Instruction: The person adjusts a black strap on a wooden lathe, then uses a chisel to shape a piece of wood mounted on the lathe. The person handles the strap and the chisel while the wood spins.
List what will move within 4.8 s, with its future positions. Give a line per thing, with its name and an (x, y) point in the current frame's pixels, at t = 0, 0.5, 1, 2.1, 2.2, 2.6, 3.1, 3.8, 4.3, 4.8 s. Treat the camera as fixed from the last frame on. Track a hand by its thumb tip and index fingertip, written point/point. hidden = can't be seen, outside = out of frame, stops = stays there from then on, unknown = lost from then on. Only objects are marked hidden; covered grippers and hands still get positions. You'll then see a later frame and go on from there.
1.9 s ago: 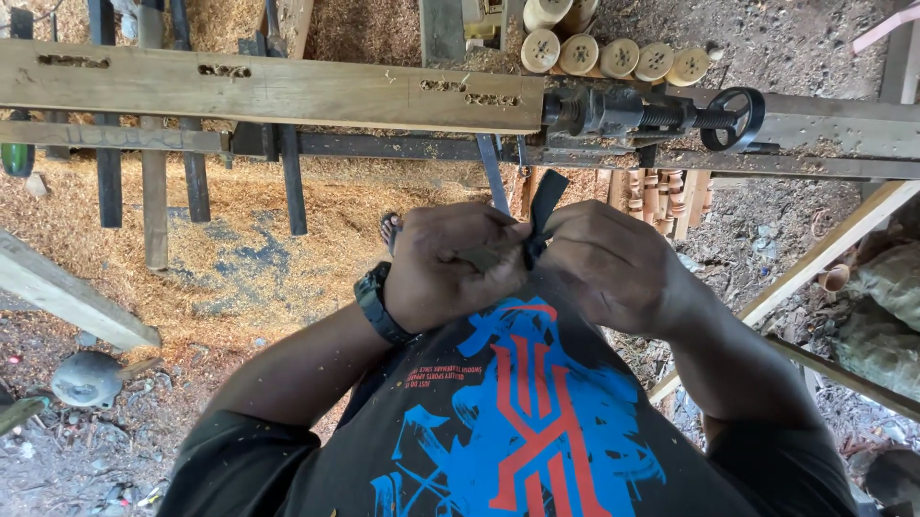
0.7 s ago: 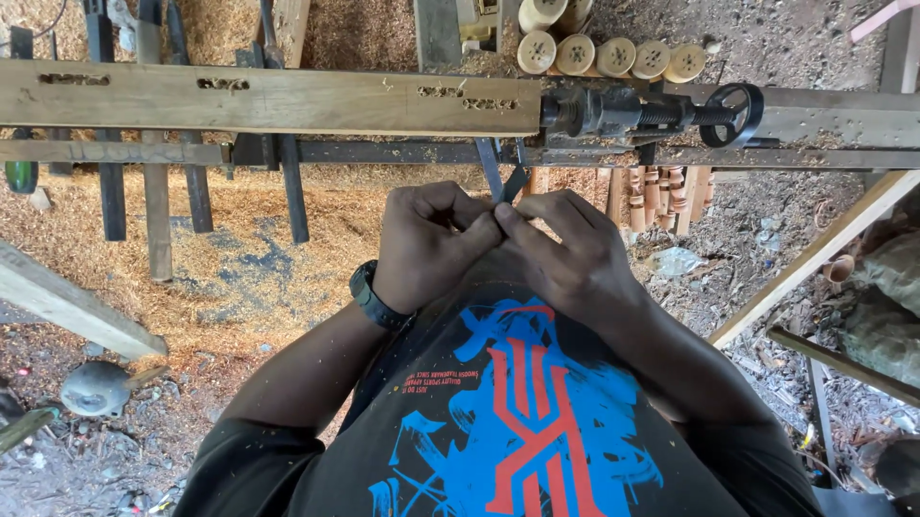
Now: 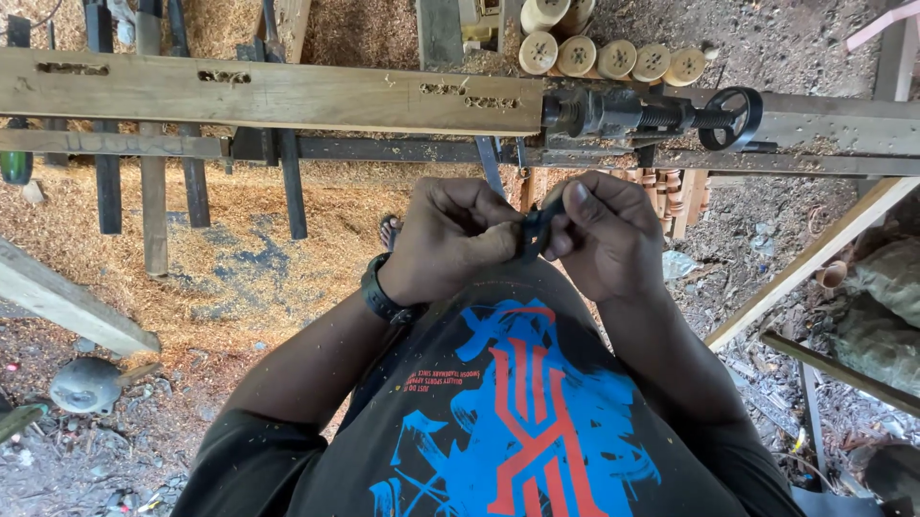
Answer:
black rubber strap: (533, 225) (518, 220) (514, 214) (522, 225) (526, 225) (513, 226) (524, 225) (523, 215) (513, 206) (513, 228)
left hand: (518, 227)/(520, 224) (507, 211)/(507, 211) (506, 224)/(496, 229) (505, 216)/(521, 214) (510, 214)/(525, 214) (484, 210)/(491, 231) (507, 223)/(504, 235) (495, 204)/(499, 222) (508, 207)/(487, 210) (499, 221)/(501, 227)
right hand: (570, 187)/(555, 203) (547, 225)/(559, 190) (510, 241)/(513, 214) (533, 228)/(531, 217) (539, 231)/(537, 217) (544, 245)/(528, 244) (548, 193)/(524, 214) (541, 208)/(564, 256) (497, 231)/(530, 202) (524, 231)/(523, 236)

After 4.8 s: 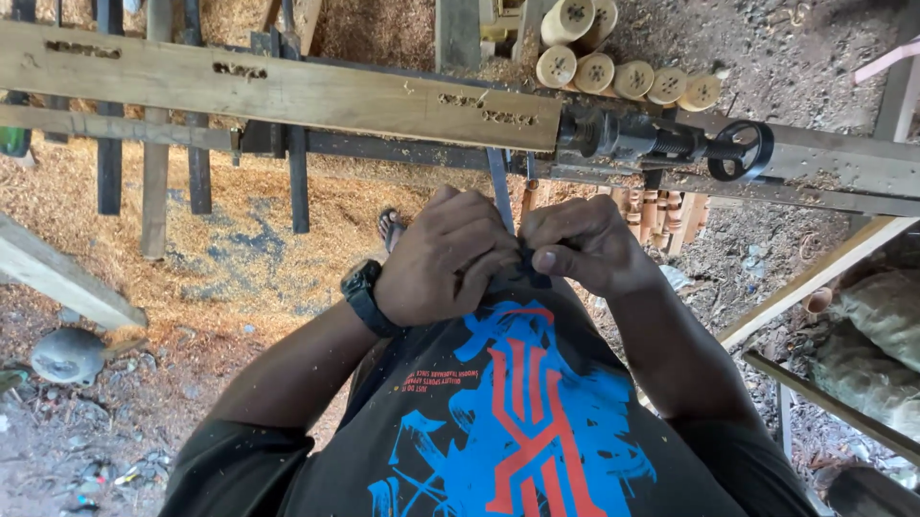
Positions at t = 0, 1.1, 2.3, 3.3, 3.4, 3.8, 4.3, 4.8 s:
black rubber strap: (526, 258) (534, 238) (537, 266) (524, 247) (521, 253) (526, 229) (522, 252) (620, 217)
left hand: (515, 256)/(515, 258) (517, 229)/(519, 238) (532, 247)/(523, 262) (523, 230)/(510, 242) (514, 228)/(508, 241) (500, 225)/(495, 239) (464, 198)/(477, 218) (449, 245)/(418, 266)
right hand: (536, 260)/(533, 263) (548, 237)/(545, 231) (540, 299)/(555, 292) (522, 257)/(535, 256) (520, 272)/(536, 264) (530, 281)/(553, 227) (623, 244)/(617, 233) (787, 188)/(812, 169)

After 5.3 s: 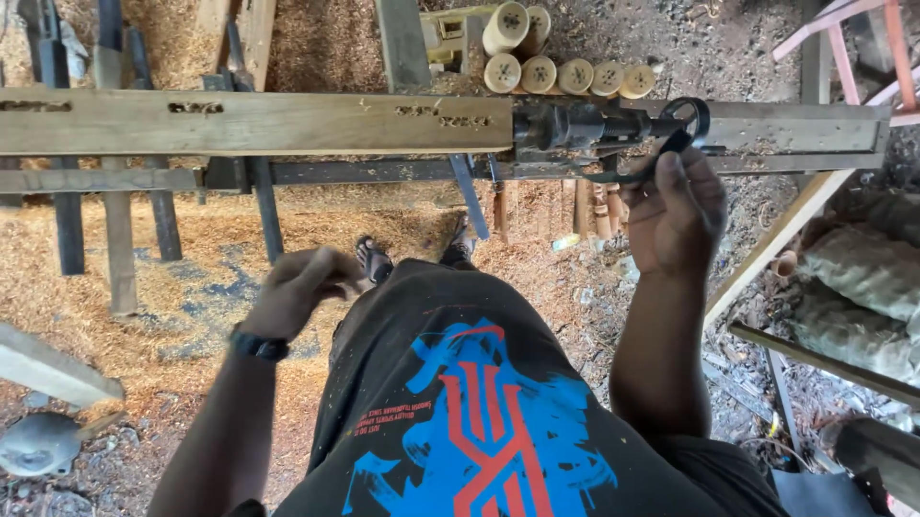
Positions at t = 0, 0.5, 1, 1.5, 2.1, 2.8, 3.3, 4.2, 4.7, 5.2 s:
black rubber strap: (640, 169) (447, 301) (371, 265) (462, 239) (533, 242) (579, 202) (567, 227) (559, 204) (564, 202) (539, 208)
left hand: (330, 249)/(355, 269) (455, 191)/(460, 215) (310, 182)/(335, 181) (414, 212)/(419, 228) (511, 227)/(511, 262) (563, 204)/(580, 201) (550, 219)/(542, 245) (546, 206)/(533, 240) (551, 203)/(555, 193) (528, 213)/(526, 225)
right hand: (675, 156)/(664, 157) (460, 410)/(453, 400) (526, 371)/(523, 361) (540, 264)/(534, 256) (558, 254)/(554, 252) (601, 195)/(598, 186) (588, 231)/(568, 206) (603, 190)/(611, 195) (573, 208)/(582, 206) (543, 233)/(544, 185)

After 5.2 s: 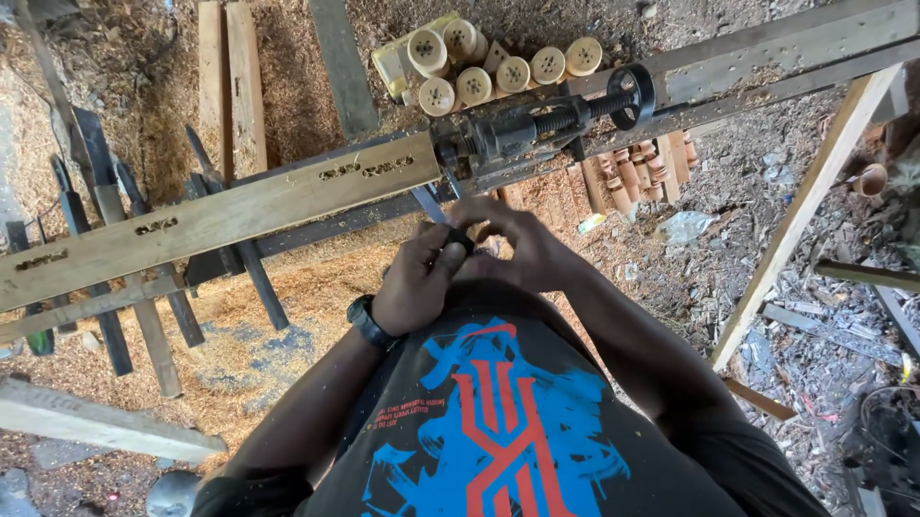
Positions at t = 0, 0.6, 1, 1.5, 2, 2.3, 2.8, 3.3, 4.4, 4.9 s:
black rubber strap: (459, 241) (488, 243) (599, 174) (673, 103) (595, 17) (536, 59) (555, 61) (639, 22) (584, 113) (607, 122)
left hand: (453, 247)/(459, 257) (479, 247)/(478, 214) (570, 169)/(573, 151) (632, 99)/(640, 96) outside (492, 27)/(497, 21) (524, 40)/(529, 41) outside (549, 131)/(551, 130) (600, 147)/(596, 162)
right hand: (457, 270)/(452, 220) (495, 255)/(492, 236) (646, 186)/(635, 175) (714, 113)/(696, 108) (671, 45)/(659, 40) (596, 80)/(603, 80) (613, 75)/(601, 65) (662, 43)/(657, 50) (727, 78)/(724, 58) (647, 116)/(651, 109)

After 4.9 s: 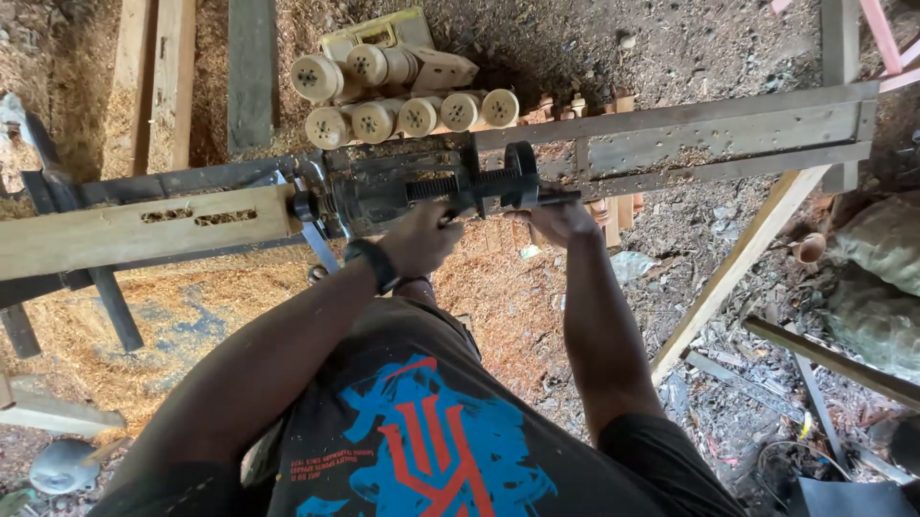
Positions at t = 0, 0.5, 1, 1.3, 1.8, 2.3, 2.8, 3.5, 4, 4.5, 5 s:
black rubber strap: (482, 198) (497, 180) (545, 111) (583, 91) (577, 146) (559, 210) (556, 211) (537, 204) (536, 206) (541, 191) (539, 208)
left hand: (466, 228)/(463, 241) (511, 189)/(515, 196) (579, 126)/(596, 111) (630, 93)/(630, 81) (563, 145)/(543, 154) (518, 201)/(516, 181) (520, 199)/(523, 182) (514, 230)/(515, 209) (492, 240)/(502, 227) (527, 225)/(501, 203) (603, 232)/(609, 262)
right hand: (529, 197)/(533, 191) (536, 197)/(520, 192) (543, 202)/(514, 185) (547, 201)/(520, 195) (559, 192)/(549, 168) (571, 177)/(560, 166) (578, 178)/(564, 175) (569, 200)/(565, 192) (558, 176)/(552, 177) (566, 168)/(562, 173) (562, 238)/(558, 243)

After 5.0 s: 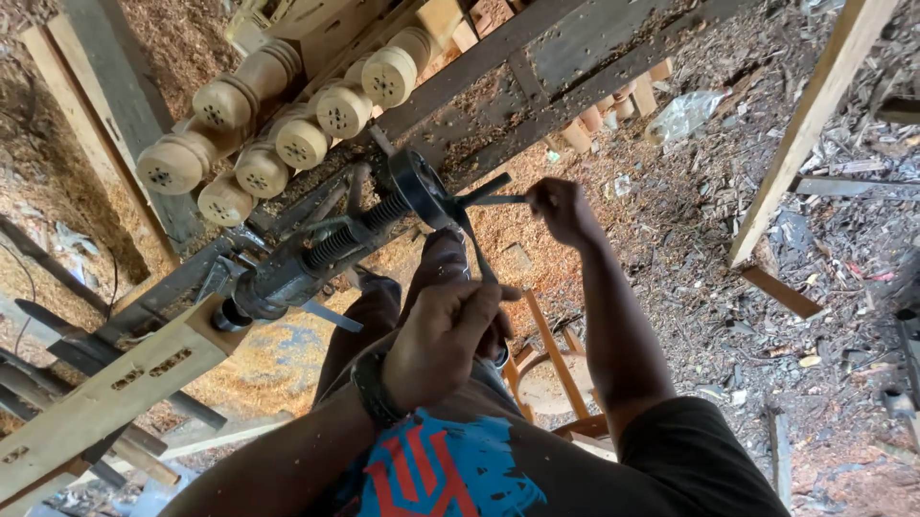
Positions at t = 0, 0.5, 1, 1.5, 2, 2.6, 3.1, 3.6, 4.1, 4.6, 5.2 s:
black rubber strap: (463, 213) (458, 229) (450, 237) (504, 197) (645, 240) (500, 247) (498, 228) (521, 276) (501, 293) (490, 289) (489, 296)
left hand: (500, 286)/(527, 312) (410, 144)/(423, 172) (337, 213)/(333, 223) (450, 84)/(464, 102) (716, 125)/(692, 162) (638, 199)/(632, 208) (610, 226)/(595, 223) (570, 290)/(563, 289) (492, 338)/(509, 336) (534, 367)/(535, 374) (527, 370)/(533, 372)
right hand: (533, 197)/(530, 203) (568, 239)/(564, 235) (524, 209)/(538, 220) (581, 181)/(595, 186) (724, 222)/(717, 227) (654, 220)/(675, 201) (652, 205)/(640, 202) (605, 371)/(616, 362) (594, 398)/(591, 385) (530, 399)/(522, 395) (533, 354)/(519, 348)

